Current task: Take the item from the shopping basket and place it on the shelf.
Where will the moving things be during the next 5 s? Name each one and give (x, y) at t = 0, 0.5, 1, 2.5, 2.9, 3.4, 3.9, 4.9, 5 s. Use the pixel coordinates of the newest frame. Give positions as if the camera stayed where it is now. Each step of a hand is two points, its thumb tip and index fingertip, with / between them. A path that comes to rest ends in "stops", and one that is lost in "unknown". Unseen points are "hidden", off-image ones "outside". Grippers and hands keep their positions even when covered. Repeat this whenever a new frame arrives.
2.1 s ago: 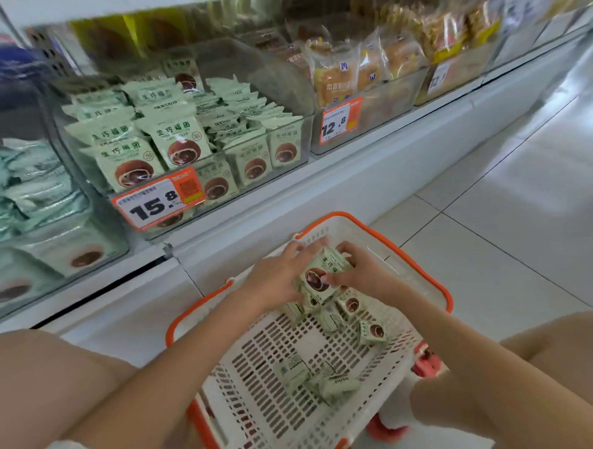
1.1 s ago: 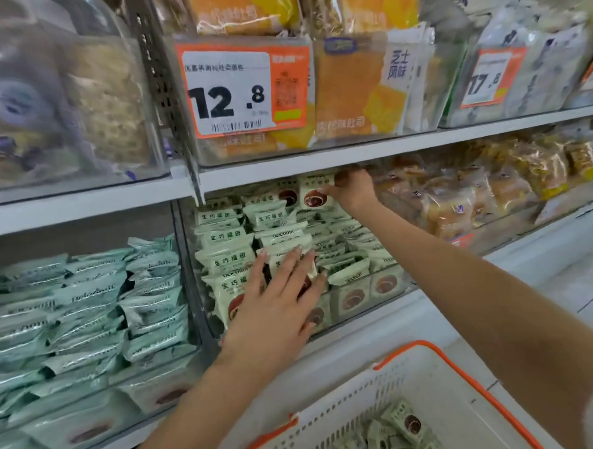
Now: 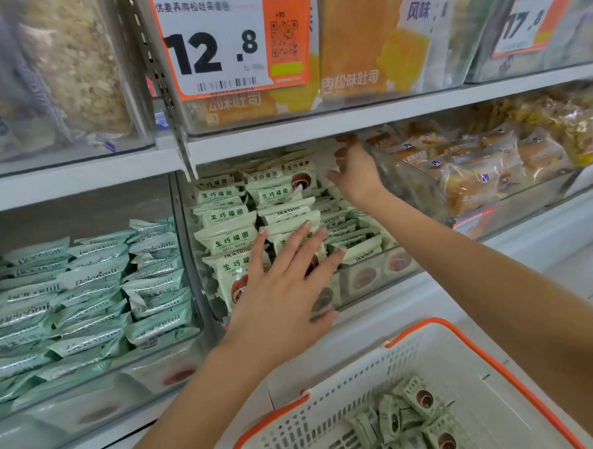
pale green chocolate mochi packet: (442, 435) (442, 435) (435, 432) (330, 170) (309, 177) stops
pale green chocolate mochi packet: outside outside outside outside outside outside outside (414, 414) (416, 415)
left hand: (331, 306)/(330, 250) (417, 421)/(421, 413) outside (315, 310)/(331, 258) (311, 307)/(332, 256) (312, 296)/(331, 254) (394, 425)/(405, 405) outside/(413, 376) outside/(420, 378)
right hand: (323, 171)/(339, 148) (473, 410)/(471, 385) outside/(452, 419) (330, 178)/(352, 151) (314, 182)/(316, 169) (384, 178)/(373, 162) outside/(468, 445) (434, 410)/(437, 419) (434, 417)/(446, 433)

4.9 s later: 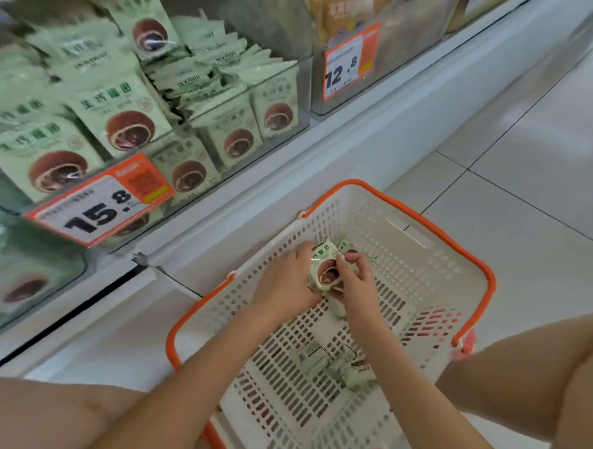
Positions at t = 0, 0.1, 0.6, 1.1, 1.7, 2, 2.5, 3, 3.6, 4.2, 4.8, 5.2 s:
pale green chocolate mochi packet: (323, 266) (317, 265) (316, 205) (173, 13) (169, 41) (159, 41) stops
pale green chocolate mochi packet: (337, 306) (337, 306) (337, 306) (337, 306) (337, 306) (337, 306) (337, 306) (337, 297) (327, 300) (324, 272) (305, 233) outside
left hand: (326, 290)/(318, 235) (310, 290)/(316, 232) (249, 247)/(257, 155) (178, 166)/(168, 112) (175, 159)/(168, 108) (174, 160)/(171, 116) (277, 275)/(290, 270) (297, 324)/(300, 303) (329, 322)/(319, 270) (340, 312)/(323, 210) (283, 253)/(297, 171) (194, 144)/(174, 88)
right hand: (337, 256)/(338, 263) (329, 260)/(339, 269) (317, 212)/(323, 179) (164, 9)/outside (164, 38)/(176, 12) (186, 17)/outside (352, 253)/(337, 249) (332, 309)/(348, 284) (336, 294)/(319, 302) (317, 238)/(298, 243) (304, 214)/(299, 203) outside

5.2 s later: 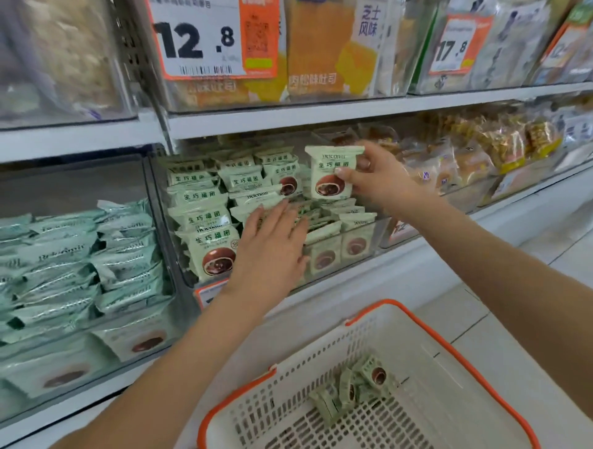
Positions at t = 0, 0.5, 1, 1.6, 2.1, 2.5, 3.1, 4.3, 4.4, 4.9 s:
pale green chocolate mochi packet: (332, 172) (292, 180) (292, 184) (291, 183) (290, 174) stops
pale green chocolate mochi packet: (347, 388) (347, 388) (347, 388) (347, 388) (347, 388) (347, 388) (342, 379) (314, 185) (307, 195) (304, 197)
left hand: (303, 257)/(300, 219) (298, 262)/(291, 239) (300, 262)/(292, 238) (300, 261)/(292, 238) (331, 282)/(344, 275) (324, 377)/(331, 374) (354, 394)/(339, 377) (250, 287)/(284, 254) (242, 290)/(281, 257) (250, 278)/(298, 245)
right hand: (335, 172)/(338, 157) (296, 177)/(302, 166) (293, 185)/(305, 161) (302, 180)/(304, 151) (399, 222)/(391, 214) (364, 384)/(371, 362) (335, 397)/(345, 359) (320, 182)/(318, 168) (307, 189)/(305, 172) (306, 190)/(299, 175)

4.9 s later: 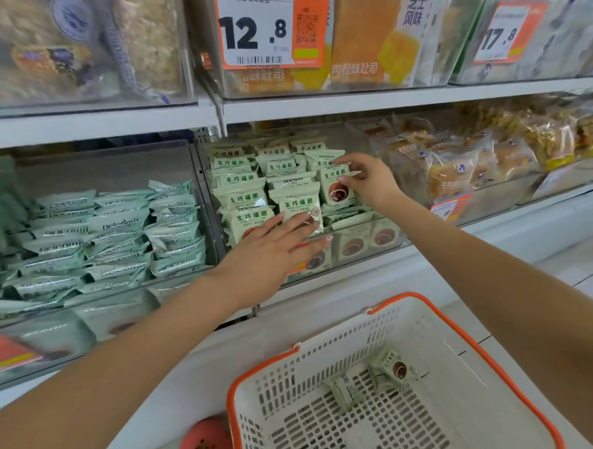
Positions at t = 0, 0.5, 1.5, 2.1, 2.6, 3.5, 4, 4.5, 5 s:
pale green chocolate mochi packet: (394, 367) (394, 367) (388, 378) (390, 321) (403, 184) (345, 200) (352, 197) (349, 197) (363, 180)
left hand: (283, 258)/(330, 229) (312, 293)/(349, 275) (344, 389)/(359, 369) (377, 345)/(395, 284) (310, 257)/(311, 236) (277, 233)/(290, 227) (277, 234)/(296, 227) stops
right hand: (338, 178)/(332, 163) (423, 201)/(427, 194) (380, 393)/(399, 379) (387, 329)/(401, 306) (402, 186)/(414, 170) (352, 187)/(353, 175) (358, 181)/(358, 175) (338, 198)/(357, 169) (344, 181)/(360, 159)

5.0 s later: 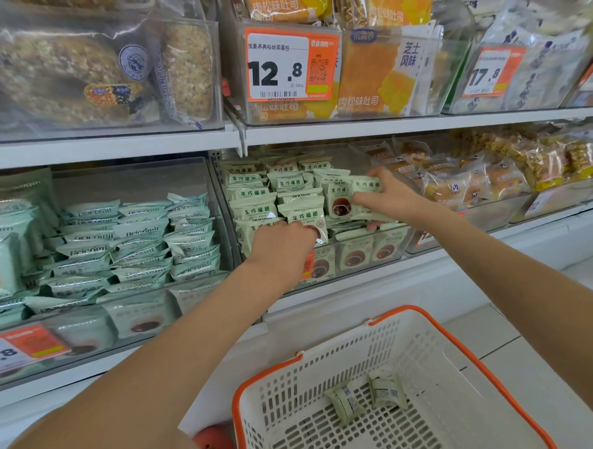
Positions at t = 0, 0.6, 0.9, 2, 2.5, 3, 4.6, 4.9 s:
pale green chocolate mochi packet: (365, 196) (355, 204) (354, 212) stops
pale green chocolate mochi packet: (344, 404) (344, 404) (344, 404) (344, 404) (344, 404) (344, 404) (340, 161) (328, 165)
left hand: (287, 243)/(306, 235) (288, 242)/(305, 240) (287, 243)/(305, 236) (355, 341)/(368, 340) (321, 412)/(334, 399) (345, 418)/(336, 383) (360, 242)/(358, 209) (355, 243)/(357, 214)
right hand: (348, 197)/(363, 178) (340, 209)/(355, 186) (335, 223)/(349, 185) (389, 318)/(392, 323) (346, 416)/(360, 388) (345, 403)/(350, 400) (353, 151)/(351, 148) (346, 157)/(340, 159)

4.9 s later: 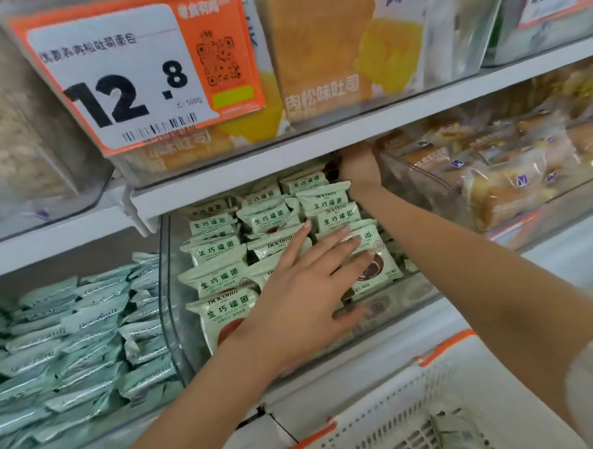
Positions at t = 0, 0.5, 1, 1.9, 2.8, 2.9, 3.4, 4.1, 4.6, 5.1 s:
pale green chocolate mochi packet: hidden hidden hidden outside (503, 434) (515, 404) (545, 398) (447, 358) (425, 192) (332, 155)
left hand: (370, 305)/(368, 252) (366, 306)/(365, 261) (426, 388)/(429, 402) outside outside/(507, 351) outside/(515, 328) (504, 435)/(506, 302) (482, 378)/(438, 327) (404, 347)/(396, 276) (322, 326)/(383, 293)
right hand: (348, 155)/(342, 157) (370, 176)/(352, 141) (521, 371)/(501, 355) outside outside/(477, 385) (509, 448)/(516, 344) outside (424, 400)/(429, 306) (388, 187)/(420, 162) (322, 158)/(345, 134)

